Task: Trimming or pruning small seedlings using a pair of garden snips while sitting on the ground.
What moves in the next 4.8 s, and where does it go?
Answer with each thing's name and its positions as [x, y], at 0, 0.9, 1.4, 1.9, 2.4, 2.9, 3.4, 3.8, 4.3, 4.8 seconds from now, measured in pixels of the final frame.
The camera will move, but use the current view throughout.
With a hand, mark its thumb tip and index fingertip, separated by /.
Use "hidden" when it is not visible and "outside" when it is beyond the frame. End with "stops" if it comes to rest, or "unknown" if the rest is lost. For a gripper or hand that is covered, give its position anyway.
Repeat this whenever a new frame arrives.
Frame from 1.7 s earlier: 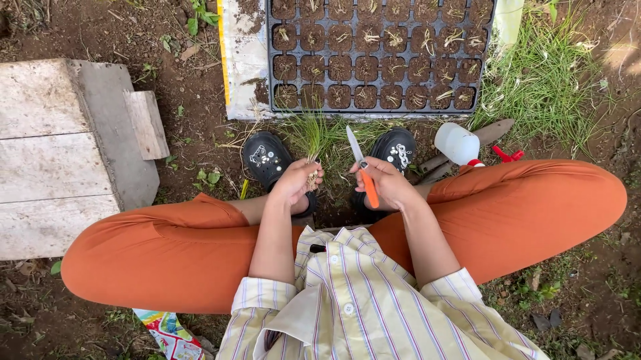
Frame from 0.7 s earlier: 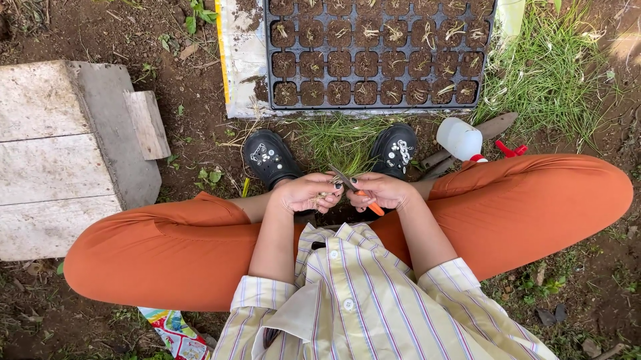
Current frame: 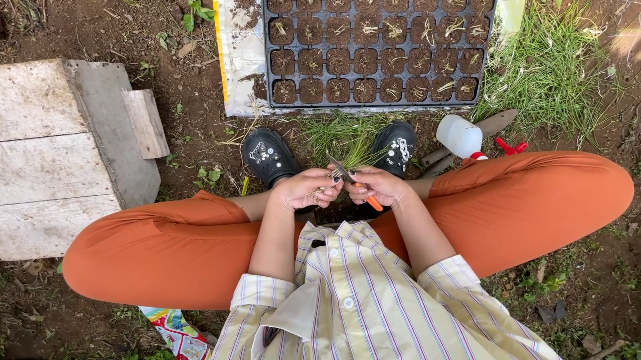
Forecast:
orange-handled knife: [355, 183] [346, 171] [332, 169] [348, 171] [362, 177] [368, 175] [363, 177] [360, 172] [357, 173] [379, 167]
bunch of seedlings with pale roots: [329, 183] [330, 181] [331, 175] [301, 149] [248, 103] [245, 73] stops
left hand: [337, 181]/[339, 186] [340, 174]/[339, 179] [329, 175]/[331, 184] [310, 153]/[310, 149] [252, 112]/[239, 103] [241, 99]/[223, 89] [254, 105]/[247, 103] [253, 107]/[247, 105] [238, 84]/[233, 82] [280, 114]/[277, 112]
right hand: [352, 176]/[337, 176] [346, 166]/[345, 177] [336, 176]/[335, 175] [346, 169]/[357, 167] [349, 187]/[367, 164] [360, 186]/[371, 164] [357, 188]/[365, 169] [353, 181]/[362, 165] [350, 183]/[360, 168] [380, 179]/[385, 165]

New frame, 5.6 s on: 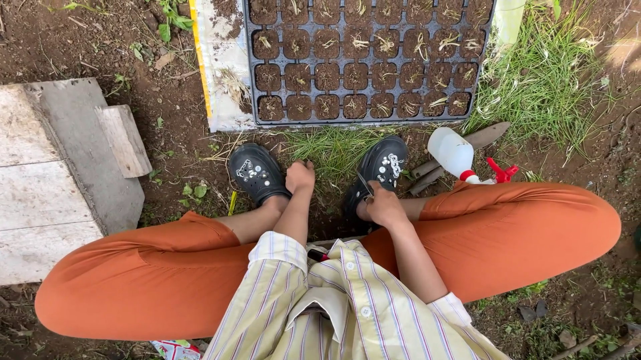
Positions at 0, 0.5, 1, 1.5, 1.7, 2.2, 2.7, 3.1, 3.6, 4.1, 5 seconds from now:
orange-handled knife: [368, 189] [360, 190] [364, 177] [364, 192] [364, 192] [358, 187] [353, 190] [357, 216] [356, 209] [347, 197] [353, 189]
small pale seedling sprig: hidden hidden [336, 183] [340, 188] [337, 189] [339, 196] [307, 187] [296, 184] [298, 183] [313, 194] [313, 177]
left hand: [307, 162]/[306, 169] [307, 161]/[304, 165] [335, 176]/[340, 169] [335, 185]/[333, 182] [327, 184]/[329, 181] [332, 195]/[338, 189] [306, 186]/[307, 182] [292, 183]/[293, 179] [295, 184]/[293, 178] [308, 188]/[312, 184] [312, 182]/[310, 172]
right hand: [369, 200]/[369, 186] [363, 200]/[362, 187] [359, 184]/[355, 179] [350, 193]/[346, 186] [348, 196]/[345, 188] [348, 198]/[345, 191] [353, 198]/[355, 191] [340, 197]/[345, 185] [338, 197]/[333, 196] [328, 201]/[320, 195] [336, 172]/[338, 167]

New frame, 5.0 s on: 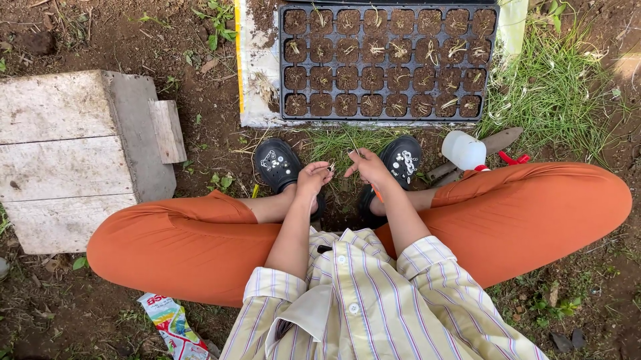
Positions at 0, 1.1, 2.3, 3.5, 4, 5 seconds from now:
orange-handled knife: [367, 173] [356, 177] [363, 170] [376, 162] [364, 167] [360, 181]
small pale seedling sprig: [330, 167] [332, 163] [335, 161] [352, 150] [337, 165] [264, 90]
left hand: [328, 171]/[327, 163] [330, 167]/[331, 159] [327, 167]/[327, 160] [321, 173]/[319, 163] [334, 168]/[334, 161] [258, 84]/[256, 84]
right hand: [351, 153]/[353, 153] [344, 155]/[340, 156] [343, 159]/[343, 156] [358, 150]/[357, 147] [343, 166]/[342, 164] [355, 186]/[356, 189]

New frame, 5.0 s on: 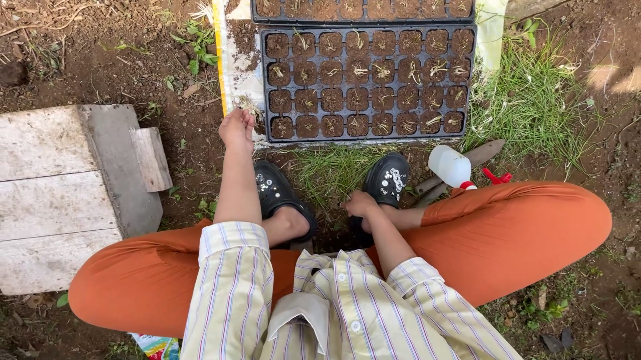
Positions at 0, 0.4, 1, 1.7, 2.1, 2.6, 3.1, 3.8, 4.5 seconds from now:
orange-handled knife: [349, 200] [345, 183] [340, 194] [344, 194] [336, 202] [337, 197] [344, 175] [354, 189] [355, 178]
small pale seedling sprig: [247, 117] [286, 159] [313, 187] [300, 173] [312, 179] [312, 179] [299, 174] [248, 117] hidden
left hand: [241, 111]/[239, 111] [284, 156]/[284, 156] [309, 185]/[309, 183] [298, 174]/[298, 170] [310, 179]/[309, 177] [309, 179]/[308, 177] [297, 174]/[295, 174] [246, 119]/[242, 118] [278, 174]/[276, 170]
right hand: [344, 205]/[345, 208] [326, 182]/[324, 161] [322, 192]/[317, 194] [339, 173]/[326, 176] [328, 180]/[319, 183] [330, 181]/[322, 167] [348, 182]/[343, 165] [350, 191]/[352, 184] [356, 182]/[357, 175]

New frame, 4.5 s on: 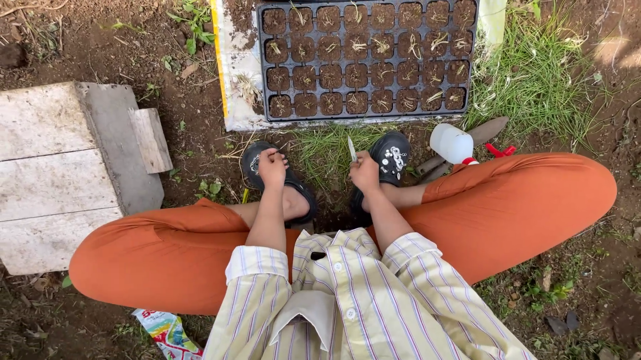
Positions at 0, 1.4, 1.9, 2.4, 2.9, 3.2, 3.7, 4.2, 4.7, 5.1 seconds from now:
orange-handled knife: [355, 158] [357, 159] [354, 164] [343, 162] [340, 167] [368, 153] [335, 156] [339, 158] [345, 170] [327, 172]
thin green seedling: hidden hidden hidden hidden hidden hidden [334, 161] [327, 164] [317, 165] [318, 164]
left hand: [277, 155]/[275, 151] [329, 178]/[330, 173] [334, 173]/[338, 164] [325, 172]/[326, 171] [326, 174]/[326, 168] [307, 173]/[307, 167] [306, 173]/[308, 170] [321, 166]/[320, 165] [315, 168]/[316, 162] [317, 168]/[315, 161]
right hand: [355, 162]/[356, 155] [351, 163]/[347, 161] [341, 157]/[341, 156] [341, 171]/[342, 169] [333, 177]/[332, 175] [360, 160]/[363, 152] [335, 163]/[335, 152] [334, 164]/[324, 156] [340, 151]/[330, 152] [328, 175]/[321, 159]

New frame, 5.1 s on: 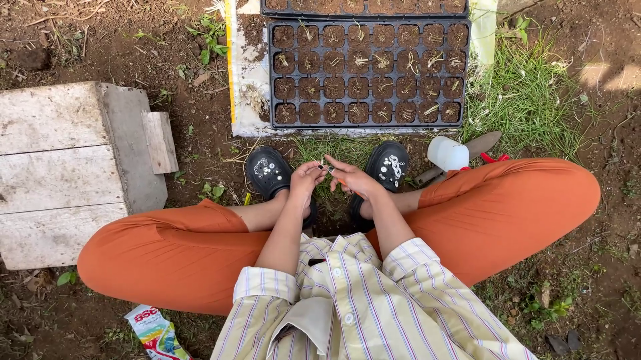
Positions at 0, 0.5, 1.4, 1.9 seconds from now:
thin green seedling: [322, 165] [321, 169] [324, 171] [294, 153]
left hand: [321, 169]/[319, 162] [320, 172]/[322, 167] [327, 173]/[320, 158] [296, 158]/[294, 155]
right hand: [332, 173]/[326, 158] [333, 174]/[323, 161] [337, 175]/[330, 168] [340, 177]/[340, 172]

